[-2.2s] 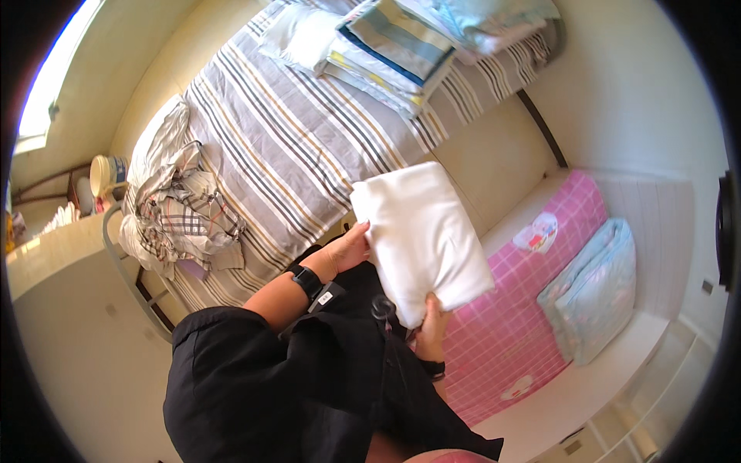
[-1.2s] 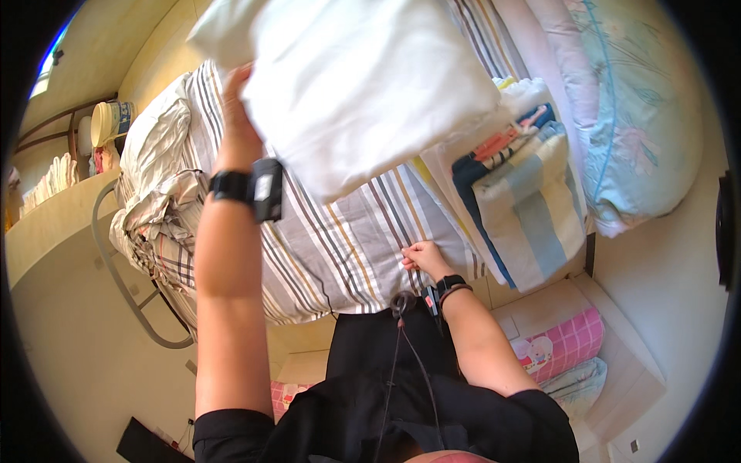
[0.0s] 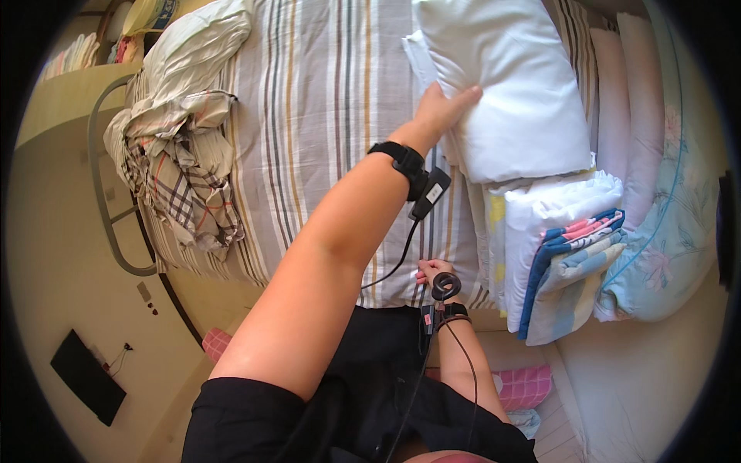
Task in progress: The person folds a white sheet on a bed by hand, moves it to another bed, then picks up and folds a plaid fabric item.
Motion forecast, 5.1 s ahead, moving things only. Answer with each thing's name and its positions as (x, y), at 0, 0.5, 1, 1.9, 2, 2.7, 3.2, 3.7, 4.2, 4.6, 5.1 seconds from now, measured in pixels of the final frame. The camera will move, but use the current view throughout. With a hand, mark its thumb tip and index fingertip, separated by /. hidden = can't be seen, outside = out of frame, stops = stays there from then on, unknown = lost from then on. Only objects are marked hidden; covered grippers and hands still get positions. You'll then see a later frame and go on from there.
folded white sheet: (509, 90) (467, 64) stops
beige plaid sheet: (183, 171) (181, 174) (175, 192) (224, 198) (226, 219) (163, 332) (143, 388) (154, 414) (133, 353) (130, 357) (107, 364)
left hand: (478, 95)/(463, 88) (198, 195)/(166, 196) (209, 228)/(207, 229) (225, 245)/(229, 244) (235, 256)/(231, 235) (132, 300)/(137, 296) (43, 310)/(48, 310) (56, 320)/(62, 322) (67, 318)/(83, 317) (77, 374)/(85, 370) unknown
right hand: (421, 262)/(420, 267) (446, 255)/(444, 263) (272, 242)/(288, 228) (247, 281)/(249, 263) (214, 311)/(216, 297) outside outside outside/(593, 458) unknown

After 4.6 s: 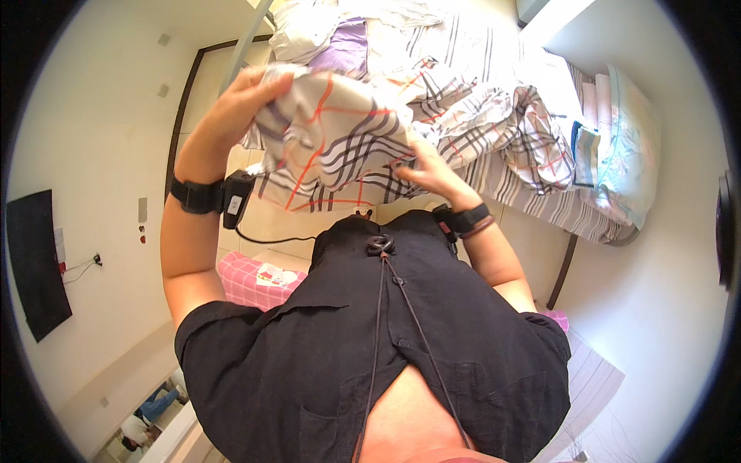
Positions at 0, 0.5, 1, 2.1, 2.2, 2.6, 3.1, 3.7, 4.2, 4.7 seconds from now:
beige plaid sheet: (370, 133) (360, 113) (387, 134) (493, 260) (493, 274) (463, 242) (457, 230) (487, 285) (420, 203) (444, 214)
left hand: (285, 78)/(297, 93) (115, 18)/(138, 1) outside/(495, 7) (431, 183)/(435, 173) (406, 173)/(409, 166) (443, 212)/(438, 210) (430, 226)/(441, 219) (406, 118)/(414, 111) (310, 136)/(311, 142) (411, 168)/(411, 127)
right hand: (403, 169)/(409, 128) (516, 122)/(516, 113) (397, 162)/(427, 107) unknown

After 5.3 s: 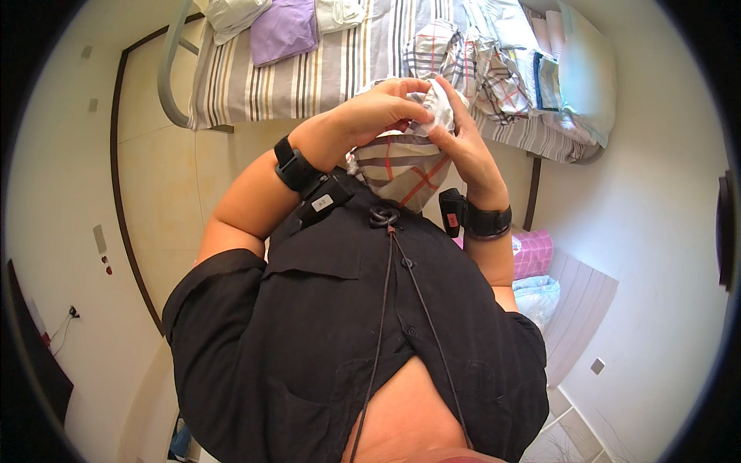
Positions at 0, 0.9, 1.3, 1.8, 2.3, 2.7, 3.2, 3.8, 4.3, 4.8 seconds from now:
beige plaid sheet: (408, 156) (442, 123) (436, 130) (379, 120) (335, 216) (360, 250) (351, 280) (388, 214) (402, 201) (385, 189)
left hand: (430, 112)/(436, 94) (396, 128)/(396, 116) (392, 105)/(401, 108) (288, 90)/(279, 90) (173, 459)/outside unknown
right hand: (434, 118)/(440, 82) (500, 105)/(484, 89) (491, 103)/(472, 90) (421, 151)/(422, 145) (364, 143)/(353, 123) (368, 138)/(361, 135) (327, 182)/(341, 173) (491, 138)/(490, 136) (517, 105)/(513, 103) (643, 164)/(639, 155)

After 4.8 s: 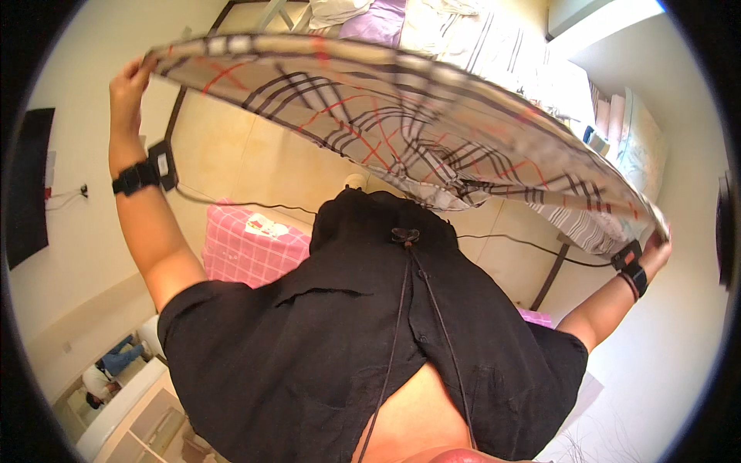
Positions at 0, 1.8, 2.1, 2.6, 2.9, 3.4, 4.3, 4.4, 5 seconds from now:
beige plaid sheet: (399, 122) (449, 58) (482, 54) (296, 26) (292, 51) (239, 81) (379, 115) (364, 113) (361, 100)
left hand: (162, 54)/(164, 53) (442, 155)/(440, 120) (434, 139)/(436, 127) (162, 50)/(175, 41) (151, 62)/(156, 70) (116, 73)/(125, 75) (324, 82)/(334, 77) (346, 82)/(360, 79) (369, 114)/(370, 95)

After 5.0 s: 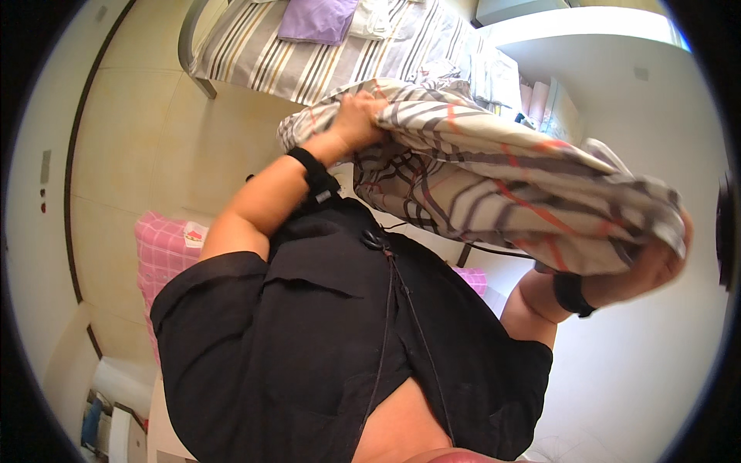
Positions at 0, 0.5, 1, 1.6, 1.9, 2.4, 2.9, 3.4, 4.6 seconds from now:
beige plaid sheet: (486, 174) (368, 139) (435, 151) (434, 145) (443, 137) (454, 135) (422, 153) (337, 130) (388, 170)
left hand: (397, 134)/(396, 112) outside (369, 150)/(360, 119) (362, 126)/(355, 119) (391, 154)/(389, 143) (417, 127)/(406, 119) (252, 112)/(250, 100) (161, 128)/(158, 123) (301, 201)/(295, 185)
right hand: (663, 231)/(661, 196) (692, 218)/(688, 173) (695, 204)/(669, 137) (693, 189)/(670, 140) (689, 175)/(662, 121) (692, 189)/(670, 132) (638, 162)/(622, 155) (608, 149)/(597, 147) (630, 186)/(608, 166)

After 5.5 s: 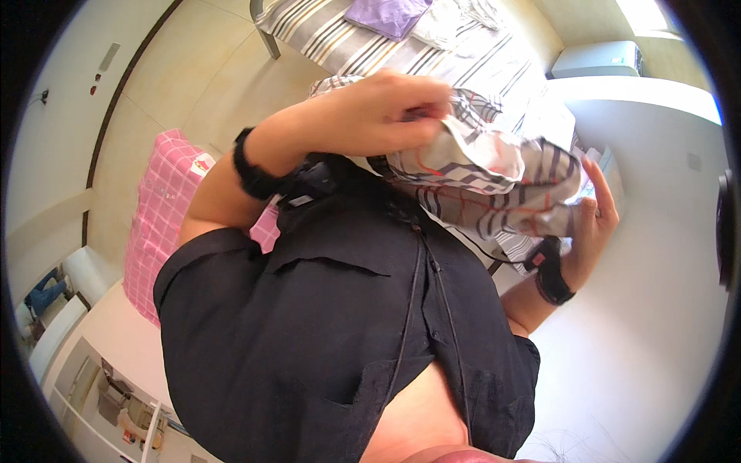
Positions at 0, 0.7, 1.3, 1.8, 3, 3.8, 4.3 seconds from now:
beige plaid sheet: (480, 168) (306, 60) (395, 106) (154, 46) (335, 85) (335, 99) (321, 112)
left hand: (425, 127)/(423, 121) (352, 105)/(373, 90) (337, 79)/(330, 64) (85, 46)/(93, 39) (302, 57)/(305, 52) (320, 63)/(314, 38) (287, 124)/(283, 117)
right hand: (573, 185)/(581, 162) (368, 129)/(368, 84) (532, 138)/(539, 124) (612, 90)/(585, 64) (511, 22)/(496, 18) (461, 7)/(446, 4) (444, 13)/(423, 14)

